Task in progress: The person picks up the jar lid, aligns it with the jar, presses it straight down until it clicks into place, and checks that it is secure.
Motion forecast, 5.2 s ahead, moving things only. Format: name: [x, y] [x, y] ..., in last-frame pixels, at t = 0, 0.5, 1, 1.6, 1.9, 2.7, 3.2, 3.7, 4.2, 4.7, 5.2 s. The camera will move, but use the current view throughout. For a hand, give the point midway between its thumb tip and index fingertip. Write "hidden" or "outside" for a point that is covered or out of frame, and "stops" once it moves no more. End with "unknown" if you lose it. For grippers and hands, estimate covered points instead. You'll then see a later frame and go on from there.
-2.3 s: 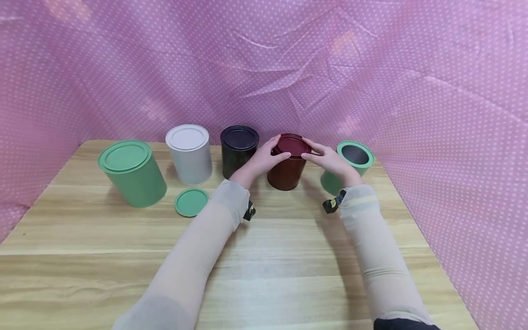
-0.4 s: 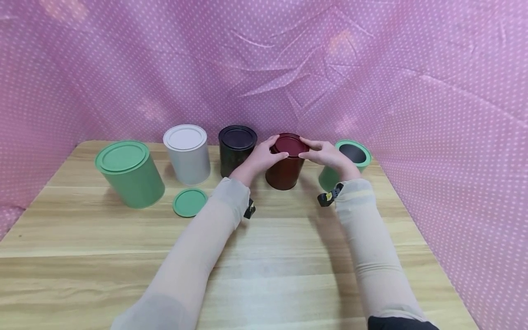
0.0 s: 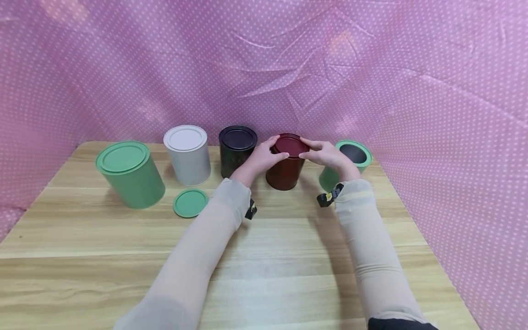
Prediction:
right hand: [296, 146] [296, 145] [296, 145] [297, 147] [296, 146] [297, 140] [293, 147] [279, 161] [249, 181] [222, 188] [208, 195]

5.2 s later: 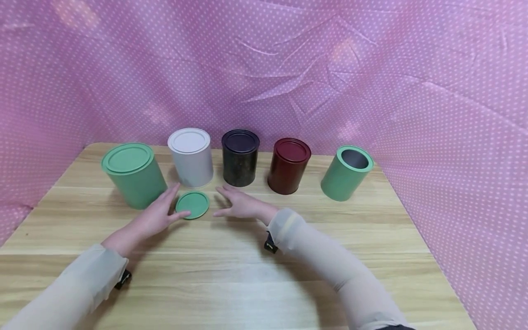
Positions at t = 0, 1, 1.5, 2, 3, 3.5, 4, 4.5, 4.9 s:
small green jar lid: [192, 205] [198, 212] [199, 209] [203, 214] [200, 205] [200, 200] [210, 198] [222, 189] [244, 179]
left hand: [182, 196] [184, 208] [183, 210] [184, 213] [186, 209] [184, 201] [187, 192] [195, 182] [213, 174]
right hand: [211, 200] [199, 205] [199, 206] [200, 208] [199, 203] [198, 198] [204, 192] [215, 183] [233, 174]

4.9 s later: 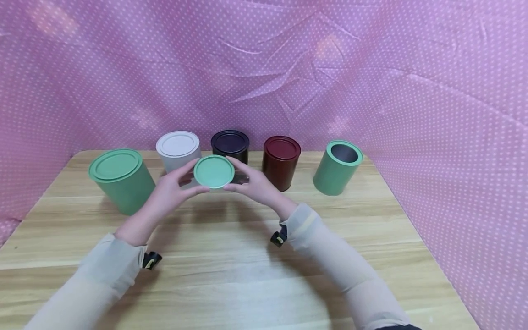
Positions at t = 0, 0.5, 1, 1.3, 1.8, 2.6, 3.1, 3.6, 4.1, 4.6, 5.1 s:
small green jar lid: [214, 171] [254, 168] [289, 163] [306, 162] [332, 156] [357, 146] [354, 144] [351, 146] [347, 149] stops
left hand: [201, 173] [241, 168] [278, 162] [295, 159] [321, 154] [343, 144] [341, 142] [338, 145] [335, 146] [334, 149] unknown
right hand: [221, 172] [259, 169] [296, 166] [312, 165] [338, 159] [361, 149] [357, 147] [355, 148] [351, 150] stops

